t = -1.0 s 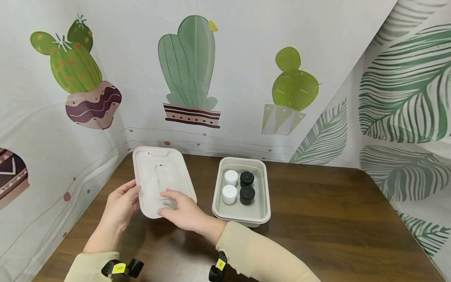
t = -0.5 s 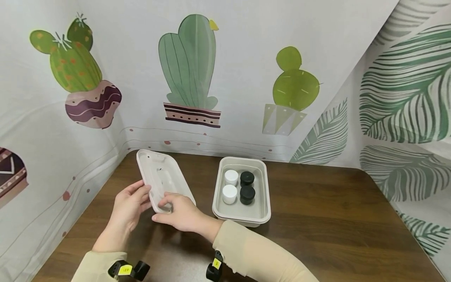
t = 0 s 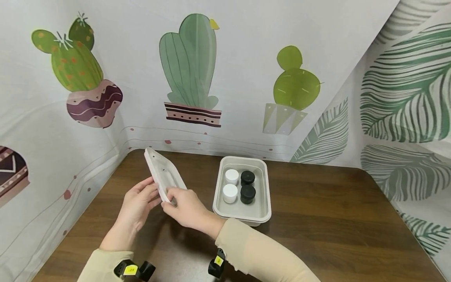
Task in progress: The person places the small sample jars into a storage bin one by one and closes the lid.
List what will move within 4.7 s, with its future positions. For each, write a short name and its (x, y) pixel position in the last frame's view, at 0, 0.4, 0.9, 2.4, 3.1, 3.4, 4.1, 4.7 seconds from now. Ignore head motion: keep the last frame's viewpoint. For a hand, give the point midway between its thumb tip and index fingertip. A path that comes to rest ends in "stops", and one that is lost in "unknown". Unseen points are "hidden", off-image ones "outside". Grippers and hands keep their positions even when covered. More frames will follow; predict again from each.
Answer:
white plastic bin lid: (164, 177) (168, 175) (172, 172) (181, 186) (189, 188) (192, 188) (201, 188) (210, 187)
left hand: (156, 180) (162, 186) (160, 190) (155, 188) (158, 186) (160, 184) (169, 183) (182, 183)
right hand: (165, 205) (173, 195) (183, 185) (208, 174) (218, 177) (221, 178) (230, 177) (239, 179)

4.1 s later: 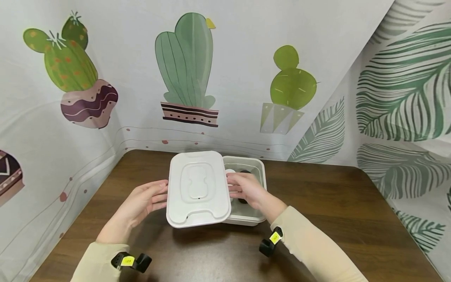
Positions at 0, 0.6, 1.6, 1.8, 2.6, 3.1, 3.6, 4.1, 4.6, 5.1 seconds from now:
white plastic bin lid: (198, 188) (208, 187) (224, 185) (227, 185) (239, 183) stops
left hand: (166, 184) (179, 184) (198, 180) (201, 179) (214, 177) (217, 178) (219, 179) stops
right hand: (228, 177) (237, 178) (254, 178) (258, 178) (270, 178) (268, 182) (267, 185) (266, 185) stops

